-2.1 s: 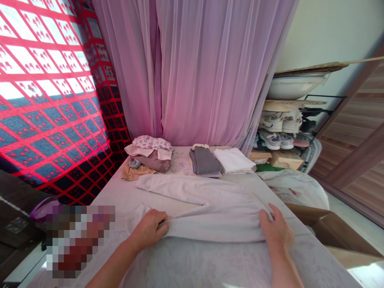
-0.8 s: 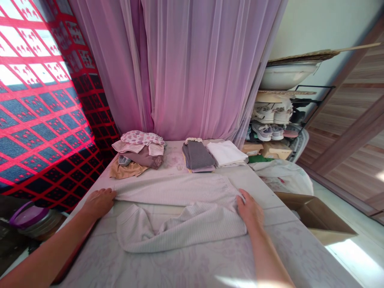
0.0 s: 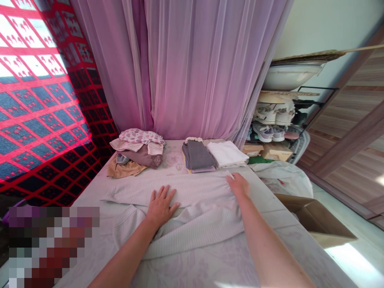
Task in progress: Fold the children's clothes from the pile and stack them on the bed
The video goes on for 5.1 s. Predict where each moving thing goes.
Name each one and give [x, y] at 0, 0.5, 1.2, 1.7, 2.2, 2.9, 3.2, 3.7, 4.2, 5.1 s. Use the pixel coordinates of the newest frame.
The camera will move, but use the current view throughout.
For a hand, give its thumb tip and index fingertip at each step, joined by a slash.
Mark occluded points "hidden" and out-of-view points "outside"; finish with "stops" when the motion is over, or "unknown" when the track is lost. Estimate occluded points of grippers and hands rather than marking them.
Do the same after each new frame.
light gray ribbed children's pants: [190, 203] [190, 205] [190, 206] [195, 210] [188, 208] [189, 207] [188, 208] [195, 209] [193, 208] [191, 206]
left hand: [178, 202]/[175, 190] [178, 202]/[175, 189] [177, 242]/[178, 240] [190, 250]/[186, 257] [142, 204]/[147, 197] [117, 205]/[120, 203] [121, 202]/[126, 202] [154, 200]/[151, 189] [135, 198]/[128, 189] [142, 193]/[138, 183]
right hand: [227, 176]/[229, 177] [216, 193]/[216, 184] [211, 226]/[206, 225] [214, 221]/[218, 232] unknown

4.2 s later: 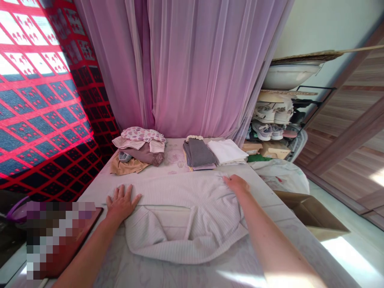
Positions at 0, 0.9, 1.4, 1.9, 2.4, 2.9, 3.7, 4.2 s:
light gray ribbed children's pants: [194, 204] [193, 203] [192, 202] [193, 202] [194, 203] [192, 202] [183, 193] [185, 205]
left hand: [138, 195]/[130, 186] [144, 190]/[140, 181] [145, 190]/[139, 181] [141, 190]/[141, 185] [141, 264]/[159, 228] [141, 218]/[148, 219] [133, 188]/[131, 188] [126, 191]/[125, 193]
right hand: [224, 177]/[229, 181] [199, 186]/[197, 180] [210, 182]/[212, 176] [227, 197]/[223, 191] [261, 227]/[244, 211] [249, 199]/[244, 200] [223, 175]/[224, 176] [244, 177]/[245, 182]

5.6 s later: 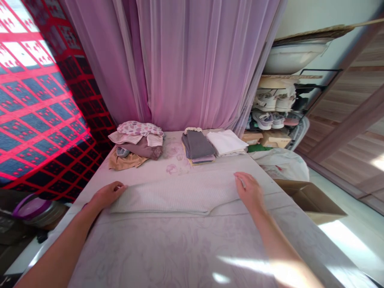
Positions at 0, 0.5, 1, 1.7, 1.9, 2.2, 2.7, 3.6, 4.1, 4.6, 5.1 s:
left hand: [127, 186]/[123, 190] [120, 190]/[120, 187] [118, 191]/[118, 183] [167, 209]/[168, 196] [167, 209]/[168, 196] [170, 215]/[176, 206] [173, 207]/[174, 205] [171, 208]/[174, 208] [171, 209]/[173, 209] [169, 208]/[172, 204] [170, 208]/[170, 208]
right hand: [236, 178]/[231, 174] [204, 209]/[201, 207] [205, 211]/[201, 212] [208, 210]/[207, 213] [209, 212]/[207, 216] [204, 215]/[199, 210] [203, 198]/[204, 205] [205, 204]/[200, 200] [207, 203]/[205, 205] [209, 202]/[207, 203] [205, 208]/[201, 207]

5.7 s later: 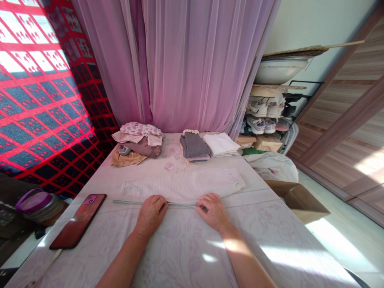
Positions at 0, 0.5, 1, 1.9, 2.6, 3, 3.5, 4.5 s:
left hand: [166, 203]/[166, 207] [166, 204]/[168, 205] [166, 205]/[168, 206] [165, 204]/[167, 206] [197, 207]/[199, 197] [206, 216]/[207, 200] [206, 215]/[206, 200] [201, 203]/[204, 200]
right hand: [196, 205]/[199, 209] [187, 178]/[183, 175] [178, 172]/[178, 174] [191, 203]/[186, 196] [237, 176]/[239, 184] [240, 181]/[243, 182] [217, 182]/[217, 174] [212, 196]/[209, 198]

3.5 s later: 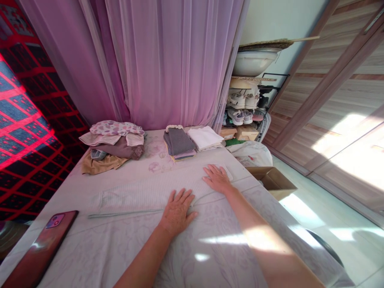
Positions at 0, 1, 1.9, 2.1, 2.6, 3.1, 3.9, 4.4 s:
light gray ribbed children's pants: [170, 188] [169, 189] [174, 191] [171, 194] [167, 194] stops
left hand: [196, 213]/[195, 197] [190, 202]/[193, 198] [175, 207]/[177, 201] [138, 210]/[141, 203] [96, 219]/[102, 211] [94, 217]/[99, 214] [112, 220]/[118, 208] [114, 218]/[117, 209]
right hand: [204, 177]/[203, 169] [201, 193]/[198, 195] [197, 183]/[195, 177] [195, 187]/[191, 184] [173, 208]/[171, 208] [173, 207]/[171, 210] [173, 210]/[169, 208] [173, 209]/[171, 212]

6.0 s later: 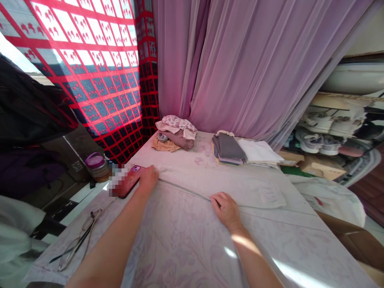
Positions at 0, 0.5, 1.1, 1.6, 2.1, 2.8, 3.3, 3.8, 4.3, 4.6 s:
left hand: [157, 172]/[155, 170] [161, 166]/[157, 165] [159, 168]/[159, 160] [177, 177]/[172, 167] [206, 192]/[210, 183] [227, 209]/[229, 207] [214, 181]/[209, 171] [195, 178]/[190, 167] [189, 174]/[186, 168] [186, 174]/[184, 168]
right hand: [213, 197]/[210, 201] [212, 197]/[210, 201] [212, 197]/[209, 201] [214, 197]/[210, 201] [267, 182]/[271, 177] [275, 189]/[281, 184] [248, 187]/[247, 180] [246, 189]/[245, 181] [233, 186]/[233, 179] [235, 186]/[235, 179]

